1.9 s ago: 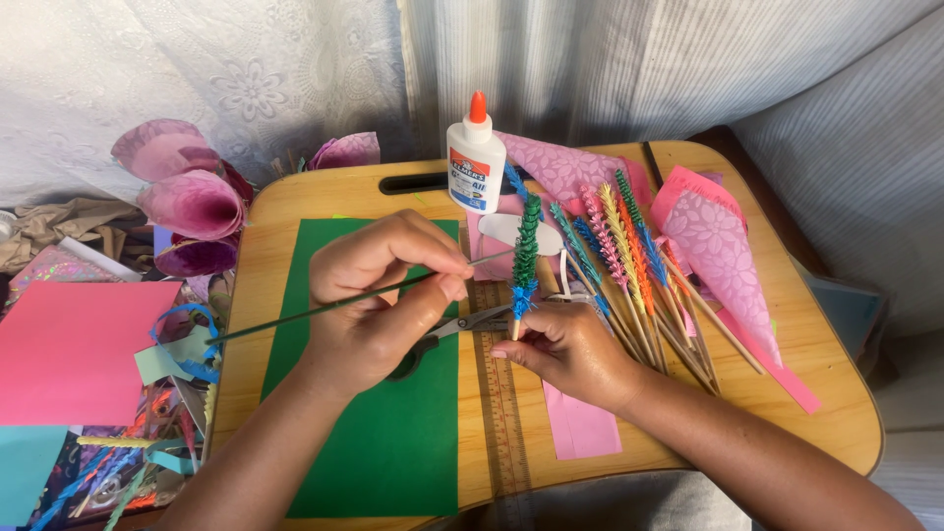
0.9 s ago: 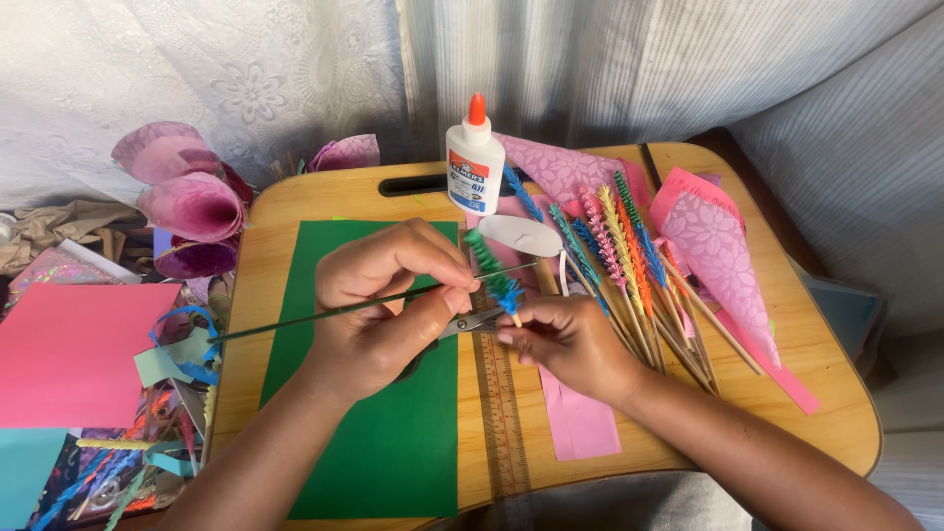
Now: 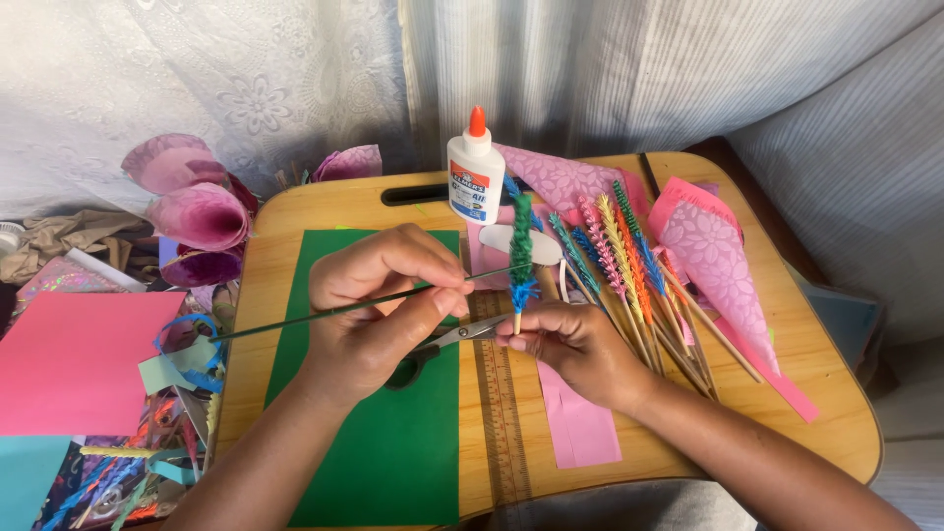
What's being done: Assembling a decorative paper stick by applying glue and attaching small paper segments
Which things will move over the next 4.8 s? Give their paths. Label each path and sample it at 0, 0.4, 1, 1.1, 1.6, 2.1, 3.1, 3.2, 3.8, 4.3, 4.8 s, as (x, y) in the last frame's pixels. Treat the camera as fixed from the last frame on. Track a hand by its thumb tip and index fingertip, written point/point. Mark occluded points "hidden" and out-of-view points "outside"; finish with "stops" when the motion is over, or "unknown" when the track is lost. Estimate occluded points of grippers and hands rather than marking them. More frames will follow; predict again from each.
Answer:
thin green wire stem: (369, 302) (362, 303) (357, 302) (358, 304) (356, 306) (356, 309) (359, 312) (361, 309) (356, 307) (346, 307) (351, 314)
left hand: (455, 293)/(457, 283) (454, 287)/(453, 281) (448, 279)/(451, 275) (449, 278)/(452, 272) (446, 279)/(453, 275) (455, 286)/(459, 280) (454, 285)/(458, 282) (452, 283)/(457, 280) (449, 279)/(453, 275) (439, 277)/(444, 279) (451, 291)/(452, 289)
right hand: (504, 342)/(490, 331) (502, 342)/(491, 338) (499, 347)/(488, 342) (498, 346)/(487, 341) (500, 347)/(490, 339) (498, 347)/(489, 340) (494, 360)/(500, 353) (494, 360)/(501, 353) (493, 362)/(504, 355) stops

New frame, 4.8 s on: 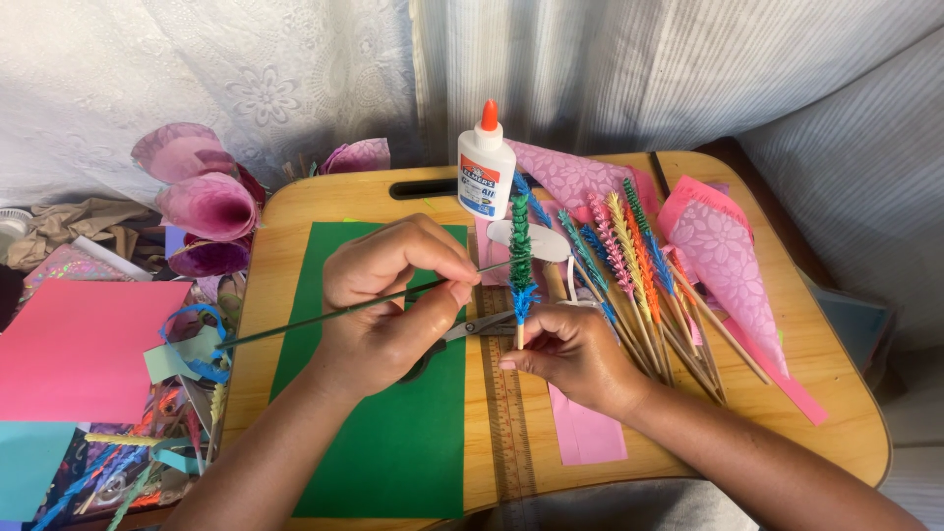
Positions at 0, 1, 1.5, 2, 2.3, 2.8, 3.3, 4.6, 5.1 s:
thin green wire stem: (366, 304) (377, 303) (383, 304) (381, 310) (390, 308) (419, 259) (459, 224) (472, 186) (472, 182)
green and blue paper flower stick: (521, 276) (531, 278) (526, 278) (553, 267) (580, 260) (580, 220) (612, 215) (600, 225) (597, 229)
left hand: (466, 284)/(468, 282) (466, 275)/(471, 270) (475, 278)/(481, 274) (482, 304)/(488, 301) (482, 303)/(487, 302) (528, 246)/(534, 259) (557, 232)/(552, 222) (566, 187)/(564, 177) (564, 181)/(563, 170)
right hand: (499, 364)/(518, 355) (502, 365)/(524, 360) (501, 363)/(521, 357) (505, 346)/(512, 340) (527, 310)/(512, 324) (550, 299)/(539, 302) (569, 283)/(556, 295) (567, 290)/(556, 312) (566, 293)/(558, 316)

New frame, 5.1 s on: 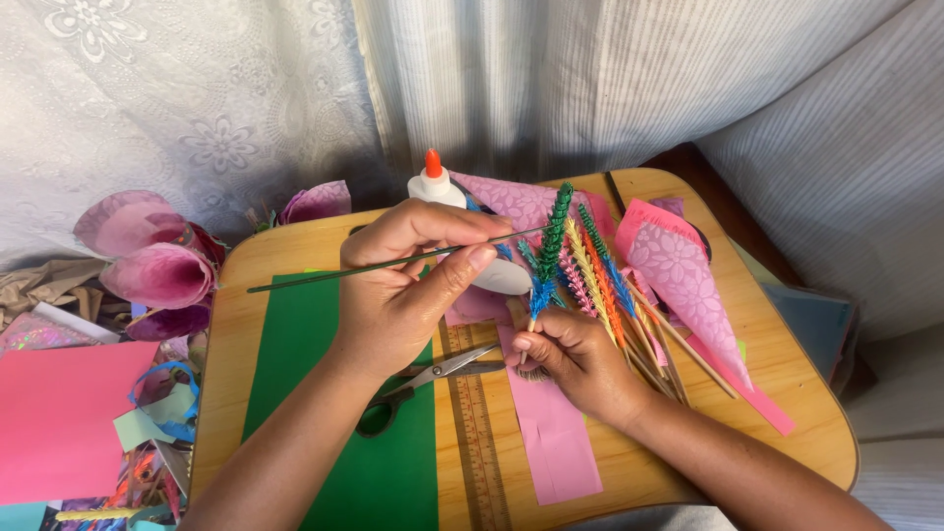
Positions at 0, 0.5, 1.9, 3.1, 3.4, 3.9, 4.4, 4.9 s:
thin green wire stem: (395, 263) (406, 263) (392, 268) (388, 273) (389, 270) (375, 264) (377, 267) (383, 267)
left hand: (487, 252)/(486, 241) (492, 254)/(491, 244) (488, 253)/(486, 246) (485, 254)/(484, 251) (478, 243)/(478, 241) (469, 241)/(468, 239) (479, 248)/(474, 252) (478, 245)/(476, 249)
right hand: (519, 339)/(516, 360) (517, 340)/(517, 361) (512, 349)/(518, 367) (510, 354)/(522, 362) stops

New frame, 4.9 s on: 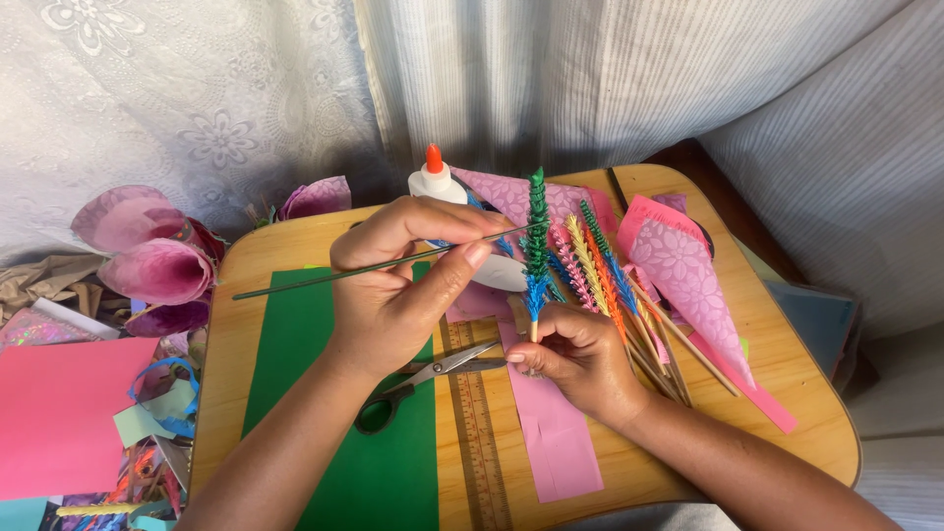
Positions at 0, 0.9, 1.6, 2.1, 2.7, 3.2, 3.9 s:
green and blue paper flower stick: (535, 264) (508, 253) (535, 256) (530, 269) stops
right hand: (510, 353)/(523, 357) (518, 338)/(517, 339) (527, 325)/(516, 315) (522, 335)/(517, 326) (518, 341)/(521, 331) (517, 345)/(532, 334) (516, 350)/(529, 340)

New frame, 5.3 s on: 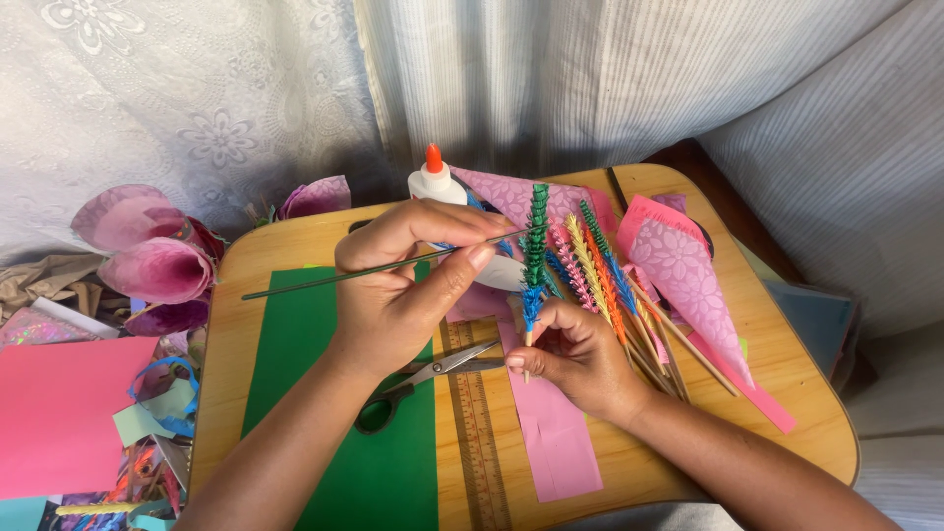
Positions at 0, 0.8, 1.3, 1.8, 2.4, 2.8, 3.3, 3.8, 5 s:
thin green wire stem: (386, 267) (376, 261) (366, 256) (366, 258) (377, 263) (378, 262) (390, 272) (380, 266) (377, 264)
green and blue paper flower stick: (533, 280) (530, 273) (521, 262) (524, 273) (534, 278) (536, 278) (536, 281) (536, 284) (557, 250)
left hand: (483, 245)/(481, 248) (471, 248)/(469, 246) (462, 239)/(461, 232) (465, 238)/(464, 233) (476, 248)/(476, 248) (477, 244)/(473, 245) (490, 259)/(489, 258) (477, 248)/(474, 248) (476, 257)/(470, 259)
right hand: (510, 359)/(533, 351) (512, 350)/(533, 345) (518, 340)/(506, 316) (515, 349)/(510, 332) (514, 358)/(527, 349) (512, 358)/(532, 349) (510, 363)/(530, 351) (509, 364)/(532, 351) (527, 318)/(508, 300)

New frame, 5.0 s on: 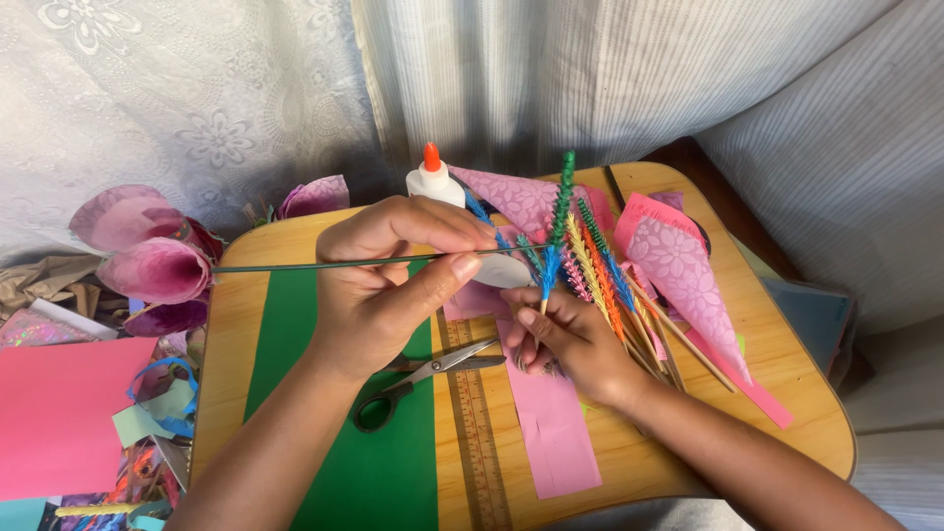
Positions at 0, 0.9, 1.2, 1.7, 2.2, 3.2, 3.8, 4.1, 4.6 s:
thin green wire stem: (375, 261) (389, 276) (398, 272) (395, 266) (397, 263) (398, 266) (397, 313) (410, 324) (385, 264)
green and blue paper flower stick: (555, 248) (541, 276) (540, 278) (541, 277) (540, 279) (535, 281) (530, 268) stops
left hand: (474, 253)/(468, 256) (489, 255)/(489, 257) (492, 255)/(495, 252) (487, 255)/(486, 252) (486, 250)/(485, 247) (493, 251)/(492, 248) (482, 277)/(517, 246) (459, 267)/(506, 237) (445, 245)/(456, 249)
right hand: (525, 316)/(506, 298) (520, 332)/(505, 353) (519, 336)/(503, 356) (516, 335)/(503, 352) (516, 338)/(502, 351) (511, 343)/(500, 356) (512, 340)/(493, 323) (520, 331)/(496, 328) (516, 339)/(500, 345)

